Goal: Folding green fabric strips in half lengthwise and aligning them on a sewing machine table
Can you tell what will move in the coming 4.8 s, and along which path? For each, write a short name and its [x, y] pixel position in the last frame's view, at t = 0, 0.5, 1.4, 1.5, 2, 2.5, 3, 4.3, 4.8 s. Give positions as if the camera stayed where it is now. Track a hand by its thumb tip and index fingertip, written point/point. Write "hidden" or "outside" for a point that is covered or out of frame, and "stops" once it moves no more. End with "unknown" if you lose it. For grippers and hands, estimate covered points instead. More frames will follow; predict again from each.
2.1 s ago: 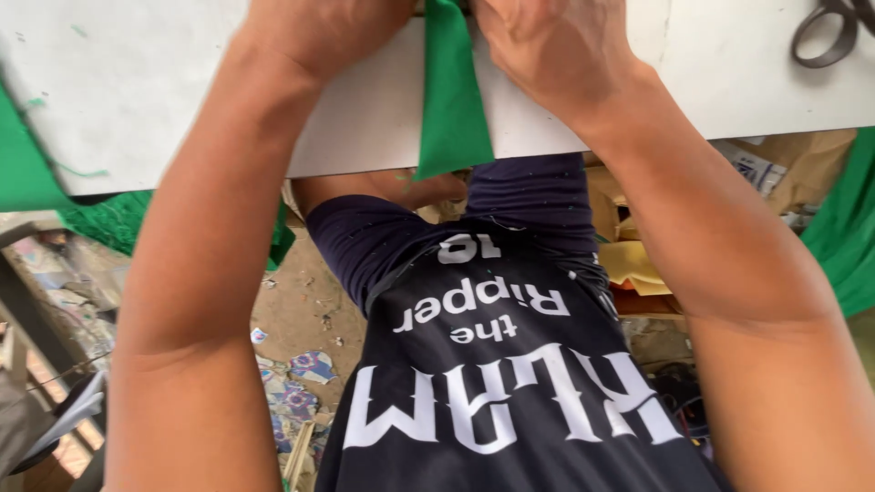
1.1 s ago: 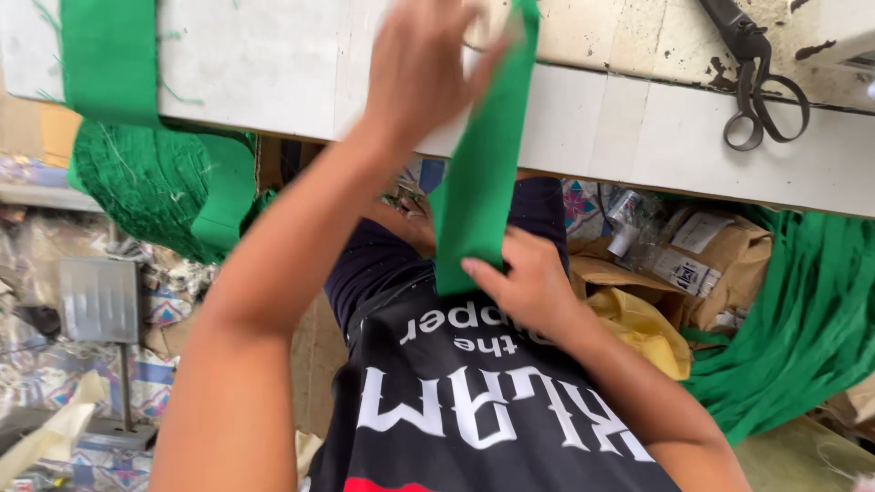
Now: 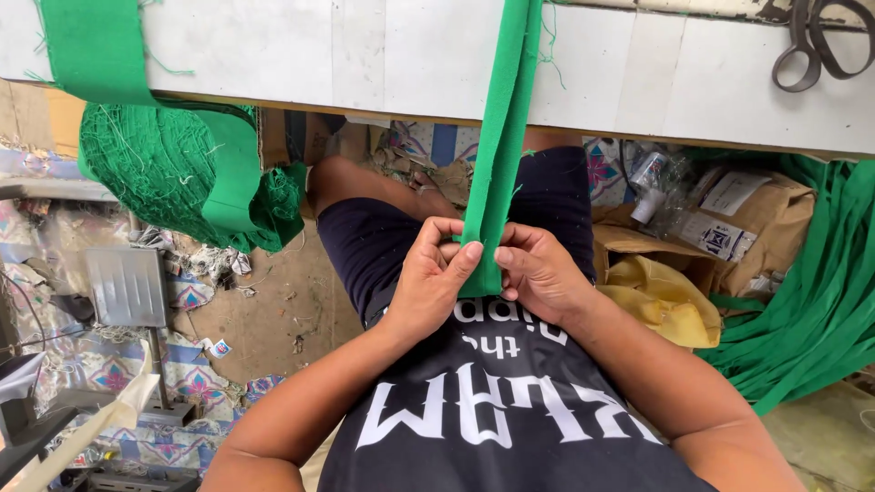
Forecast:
long green fabric strip: [500, 157] [505, 147] [515, 170] [519, 167] [519, 165] [510, 149] [504, 139] [519, 134] [520, 134]
left hand: [486, 246]/[479, 230] [486, 237]/[479, 245] [485, 257]/[496, 234] [477, 257]/[485, 221] [487, 263]/[491, 256] [493, 265]/[495, 266] [496, 273]/[491, 253] [535, 50]/[503, 70] [521, 88]/[505, 92]
right hand: [491, 250]/[489, 248] [490, 249]/[504, 254] [516, 256]/[527, 262] [520, 256]/[530, 263] [521, 258]/[534, 261] [502, 270]/[503, 260] [516, 282]/[483, 254] [504, 239]/[501, 239] [513, 246]/[509, 246]

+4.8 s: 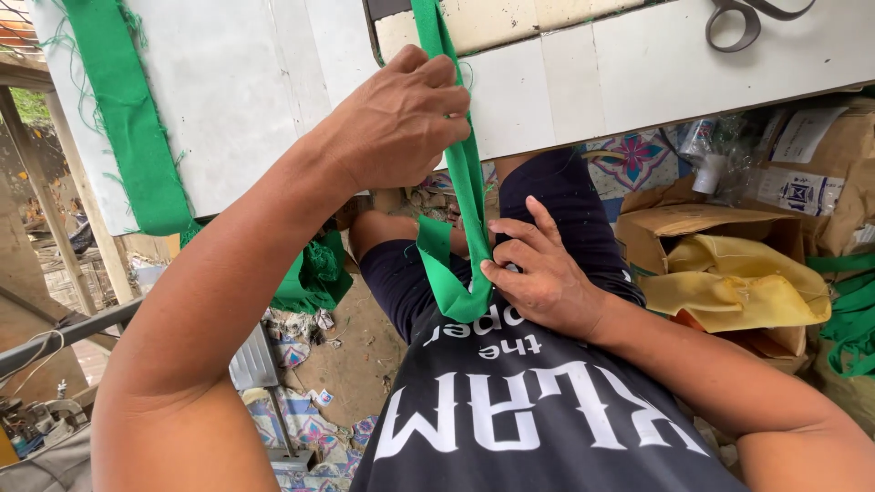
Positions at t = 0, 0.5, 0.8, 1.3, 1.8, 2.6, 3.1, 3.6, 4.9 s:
long green fabric strip: [465, 171] [469, 182] [470, 186] [468, 188] [473, 195] [486, 206] [482, 231] [464, 158] [449, 123]
left hand: [452, 132]/[438, 141] [471, 164]/[462, 160] [466, 145]/[442, 158] [476, 147]/[450, 158] [468, 154]/[446, 166] [475, 184]/[456, 184] [487, 171]/[473, 192] [446, 83]/[440, 100] [441, 85]/[436, 42]
right hand: [491, 269]/[486, 270] [499, 261]/[489, 268] [503, 262]/[490, 268] [514, 259]/[502, 271] [502, 269]/[500, 274] [498, 286]/[501, 284] [493, 262]/[502, 268] [485, 248]/[489, 253] [463, 255]/[475, 253]

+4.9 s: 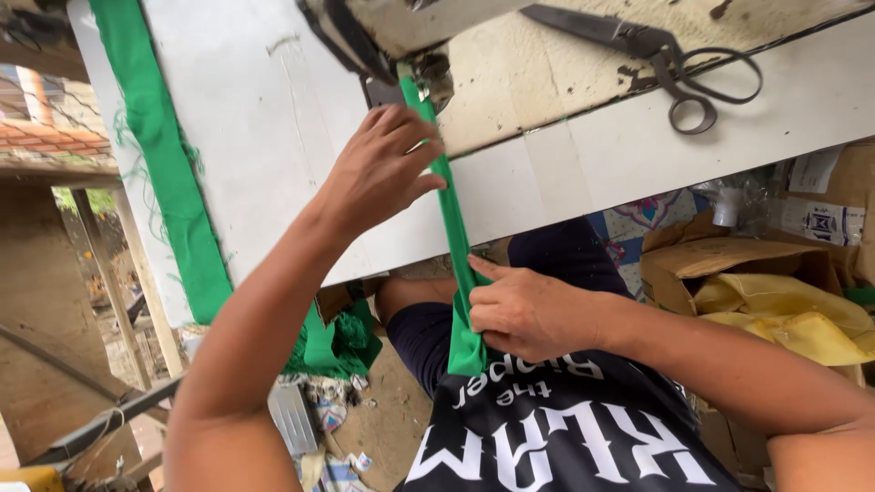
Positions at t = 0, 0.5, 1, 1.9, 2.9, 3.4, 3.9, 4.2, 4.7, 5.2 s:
long green fabric strip: [453, 219] [448, 226] [446, 231] [456, 234] [440, 226] [451, 228] [452, 219] [437, 170] [456, 220] [455, 219]
left hand: [444, 184]/[436, 153] [437, 170]/[432, 142] [423, 148]/[433, 143] [456, 187]/[444, 160] [433, 177]/[429, 152] [451, 192]/[443, 168] [428, 143]/[426, 150] [465, 230]/[453, 251] [435, 169]/[436, 172] [430, 161]/[415, 187]
right hand: [476, 334]/[487, 332] [471, 337]/[478, 337] [468, 353]/[479, 348] [474, 340]/[481, 339] [468, 319]/[464, 310] [471, 312]/[468, 307] [474, 305]/[479, 309] [466, 311]/[473, 306] [479, 300]/[497, 310] [476, 293]/[482, 307]

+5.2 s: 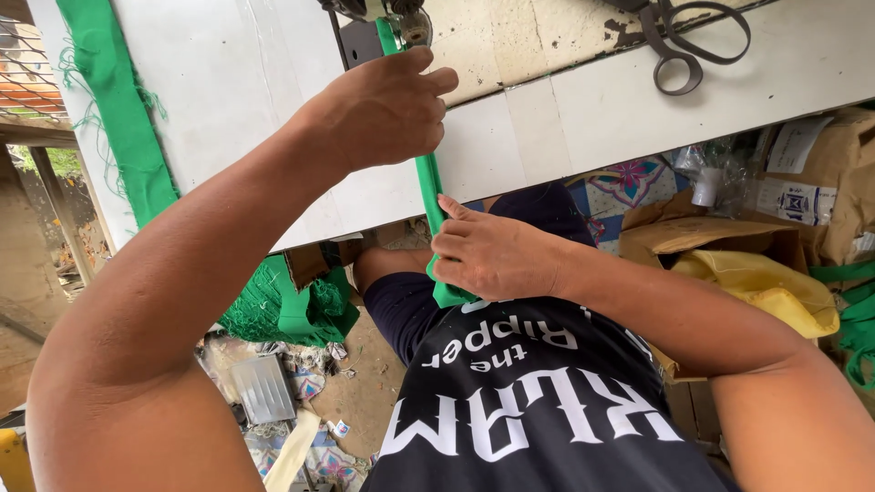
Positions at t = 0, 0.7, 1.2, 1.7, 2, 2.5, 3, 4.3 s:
long green fabric strip: [428, 175] [424, 172] [422, 183] [412, 167] [421, 176] [416, 152] [416, 151] [416, 140]
left hand: [404, 112]/[386, 139] [418, 130]/[411, 106] [426, 149]/[425, 126] [409, 112]/[407, 90] [428, 144]/[415, 121] [425, 119]/[409, 98] [416, 132]/[408, 115] [392, 103]/[406, 86]
right hand: [447, 252]/[452, 268] [437, 256]/[457, 271] [439, 260]/[445, 266] [419, 229]/[424, 233] [438, 236]/[434, 228] [426, 198]/[422, 188] [424, 150]/[425, 159] [403, 98]/[414, 98]

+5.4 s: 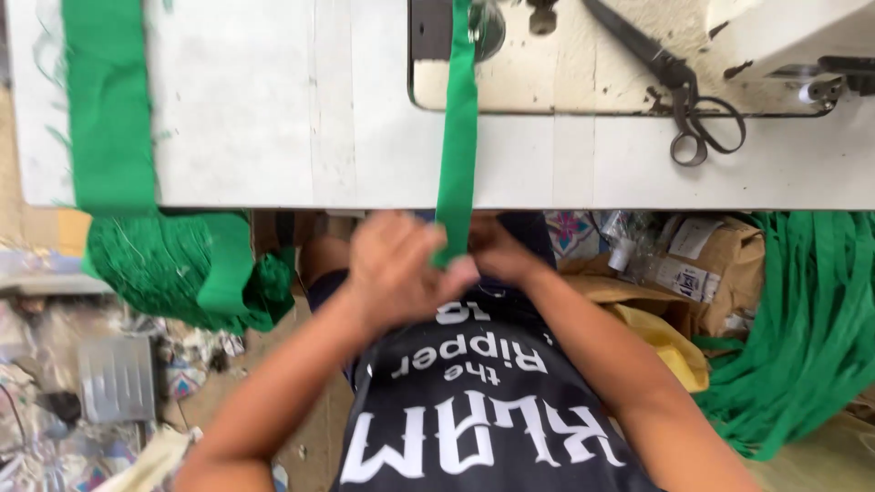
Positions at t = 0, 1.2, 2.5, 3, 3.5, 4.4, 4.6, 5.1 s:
long green fabric strip: [458, 144] [454, 148] [466, 235] [458, 226] [465, 224] [470, 239] [471, 240] [464, 232]
left hand: [466, 268]/[445, 244] [374, 229]/[383, 214] [479, 344]/[457, 314] [452, 354]/[441, 346] [469, 331]/[456, 326] [451, 332]/[452, 341] [456, 331]/[453, 342] [455, 336]/[459, 338]
right hand: [447, 262]/[440, 242] [436, 241]/[447, 206] [478, 319]/[478, 319] [457, 320]/[464, 330] [473, 322]/[479, 328] [483, 322]/[483, 336] [483, 324]/[484, 337] [467, 333]/[468, 340]

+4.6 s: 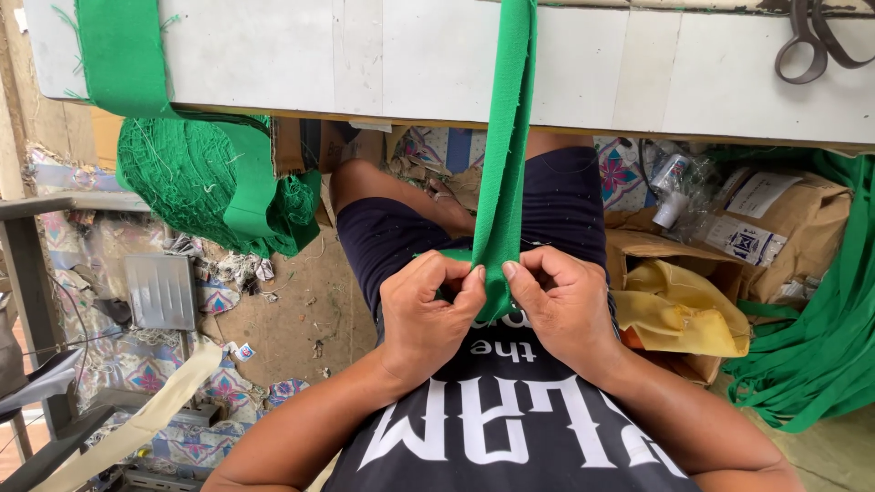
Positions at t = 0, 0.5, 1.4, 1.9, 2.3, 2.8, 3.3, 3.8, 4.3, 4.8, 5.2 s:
long green fabric strip: [506, 164] [499, 152] [481, 137] [502, 97] [507, 150] [501, 157] [504, 157] [504, 167] [498, 170] [504, 144] [504, 126]
left hand: [480, 265]/[475, 277] [478, 269]/[482, 271] [453, 278]/[455, 257] [471, 290]/[471, 286] [499, 95]/[494, 115] [499, 98]/[494, 115] [490, 93]/[492, 110] [516, 107]/[499, 111] [509, 111]/[506, 128] [533, 81]/[543, 77] [510, 5]/[517, 4]
right hand: [511, 260]/[510, 275] [492, 267]/[492, 275] [500, 284]/[467, 265] [483, 265]/[481, 246] [495, 251]/[491, 247] [493, 251]/[492, 246] [501, 259]/[500, 253] [500, 249]/[500, 243] [502, 252]/[491, 246] stops

